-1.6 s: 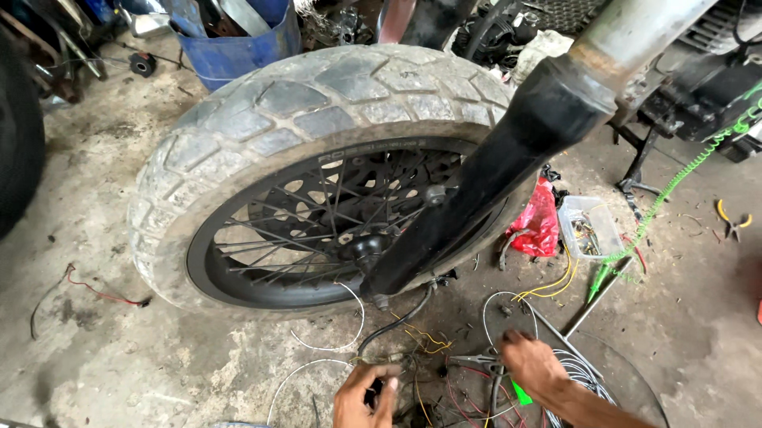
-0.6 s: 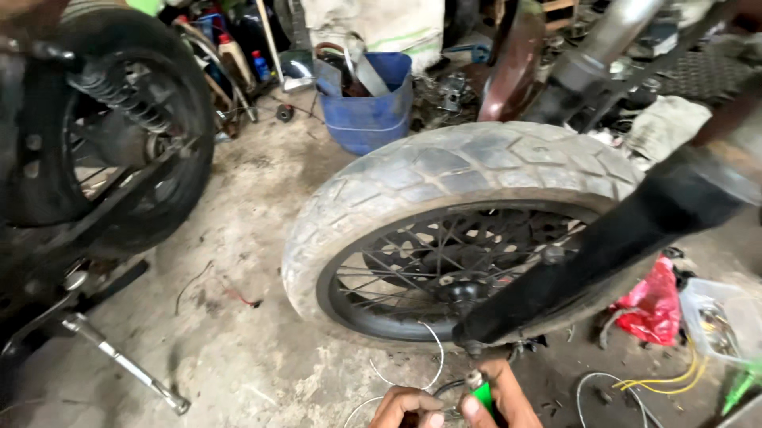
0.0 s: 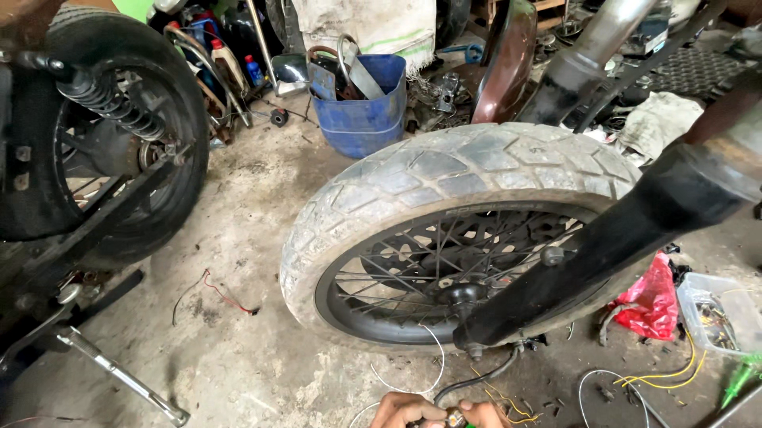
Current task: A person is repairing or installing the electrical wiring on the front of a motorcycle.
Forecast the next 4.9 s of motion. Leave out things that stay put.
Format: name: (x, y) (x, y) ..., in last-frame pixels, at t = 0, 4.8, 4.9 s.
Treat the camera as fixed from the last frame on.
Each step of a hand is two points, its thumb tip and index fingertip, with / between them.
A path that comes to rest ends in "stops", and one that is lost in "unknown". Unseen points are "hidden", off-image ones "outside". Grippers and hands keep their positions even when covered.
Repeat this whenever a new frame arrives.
left hand: (443, 421)/(443, 418) (613, 393)/(593, 418) (708, 392)/(633, 417)

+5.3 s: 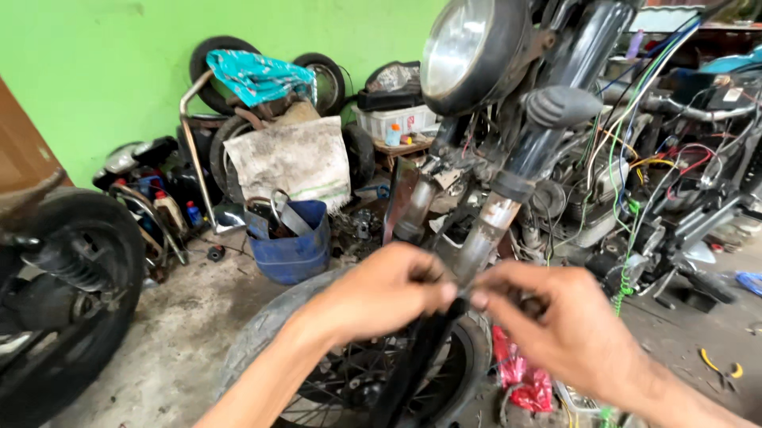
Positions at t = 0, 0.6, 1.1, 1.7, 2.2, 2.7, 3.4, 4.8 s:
thin blue wire: (464, 291) (519, 249) (530, 250) (571, 349) (565, 346) (542, 354) (549, 292) (498, 262)
left hand: (453, 293)/(450, 308) (506, 247)/(502, 243) (520, 251)/(519, 243) (517, 277)/(522, 298) (519, 274)/(498, 286) (500, 266)/(499, 268) (476, 140)/(471, 143) (448, 132)/(453, 126)
right hand: (474, 301)/(464, 303) (527, 250)/(526, 272) (539, 255)/(536, 268) (534, 290)/(534, 289) (534, 294)/(533, 290) (535, 268)/(542, 290) (539, 180)/(535, 176) (471, 133)/(469, 138)

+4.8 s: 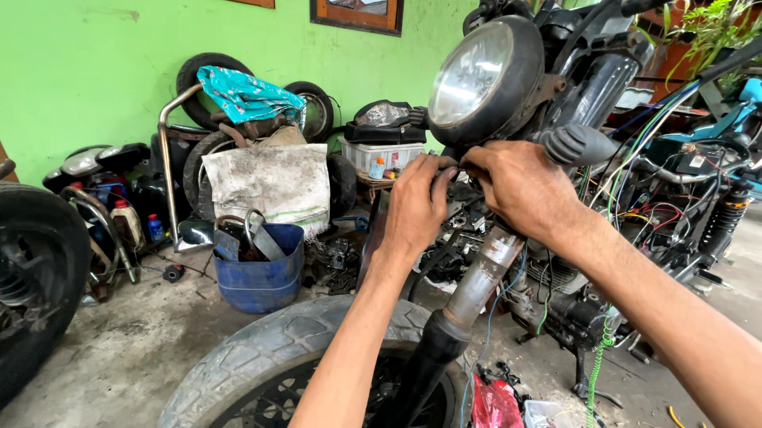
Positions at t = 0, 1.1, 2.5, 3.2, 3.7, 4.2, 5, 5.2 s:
thin blue wire: (494, 307) (487, 381) (471, 290) (477, 282) (475, 283) (472, 288) (473, 288) (465, 290)
left hand: (450, 167)/(454, 162) (459, 165)/(460, 157) (452, 181)/(451, 169) (452, 173)/(452, 167) (449, 174)/(447, 171) (438, 178)/(441, 175) (436, 178)/(442, 174) (438, 174)/(437, 169)
right hand: (473, 171)/(469, 176) (484, 181)/(481, 175) (462, 188)/(452, 170) (464, 178)/(462, 167) (456, 178)/(450, 162) (454, 177)/(476, 182) (461, 173)/(475, 183) (460, 173)/(472, 183)

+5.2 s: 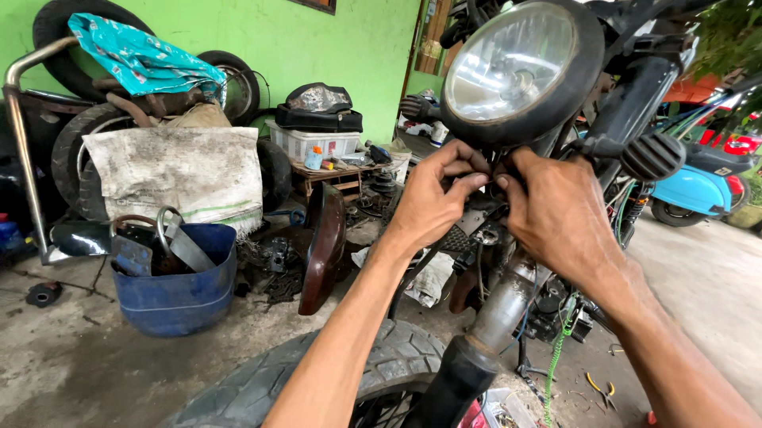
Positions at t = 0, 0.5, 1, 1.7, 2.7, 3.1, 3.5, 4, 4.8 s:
left hand: (483, 177)/(485, 172) (492, 183)/(480, 174) (489, 186)/(488, 189) (470, 186)/(480, 175) (482, 188)/(480, 176) (488, 188)/(478, 188) (483, 180)/(492, 176) (477, 184)/(492, 170) (482, 169)/(483, 169)
right hand: (508, 177)/(523, 190) (506, 179)/(523, 191) (507, 182)/(521, 190) (502, 177)/(514, 190) (506, 179)/(516, 189) (506, 181)/(511, 192) (499, 179)/(503, 179) (505, 182)/(518, 188) (504, 190)/(500, 170)

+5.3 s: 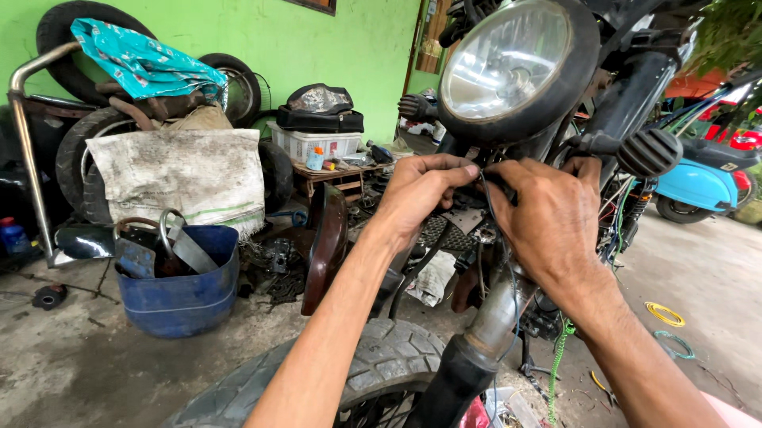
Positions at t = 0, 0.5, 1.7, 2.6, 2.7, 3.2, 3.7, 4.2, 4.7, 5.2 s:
thin blue wire: (516, 297) (516, 294) (498, 301) (510, 301) (509, 301) (509, 299) (482, 302) (500, 300) (451, 298) (448, 297)
left hand: (477, 171)/(476, 165) (479, 171)/(478, 168) (481, 175)/(485, 170) (486, 187)/(488, 169) (483, 183)/(487, 168) (484, 177)/(494, 161) (488, 181)/(493, 170) (482, 180)/(490, 170) (480, 185)/(486, 179) (482, 177)/(489, 171)
right hand: (489, 187)/(486, 171) (494, 189)/(490, 178) (490, 185)/(495, 183) (502, 181)/(498, 177) (501, 183)/(499, 179) (504, 178)/(504, 174) (501, 177)/(507, 184) (507, 172)/(514, 189) (493, 186)/(499, 188) (505, 186)/(496, 167)

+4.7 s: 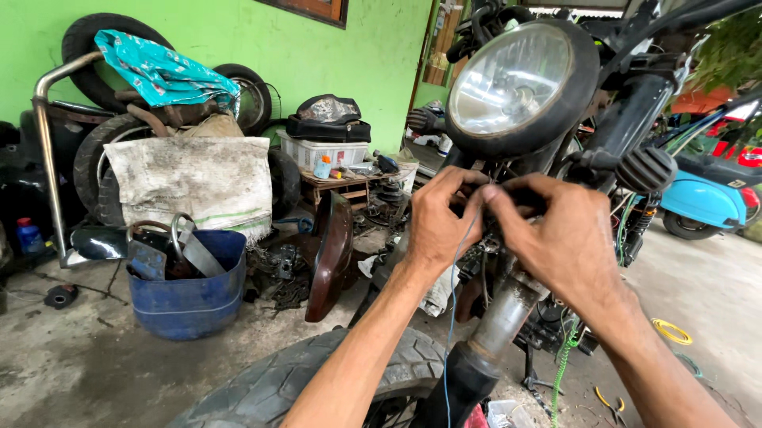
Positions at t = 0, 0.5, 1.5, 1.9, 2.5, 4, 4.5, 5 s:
thin blue wire: (452, 297) (450, 296) (424, 287) (423, 286) (421, 293) (427, 292) (421, 292) (438, 314)
left hand: (482, 190)/(488, 184) (484, 182)/(490, 176) (487, 179)/(492, 176) (484, 175)/(491, 182) (494, 184)/(500, 178) (490, 178)/(499, 178) (480, 173)/(492, 169) (458, 187)/(477, 178)
right hand: (494, 190)/(500, 193) (506, 191)/(497, 173) (505, 186)/(507, 184) (506, 183)/(506, 166) (516, 186)/(519, 200) (508, 188)/(526, 196) (492, 178)/(505, 185) (487, 196)/(475, 195)

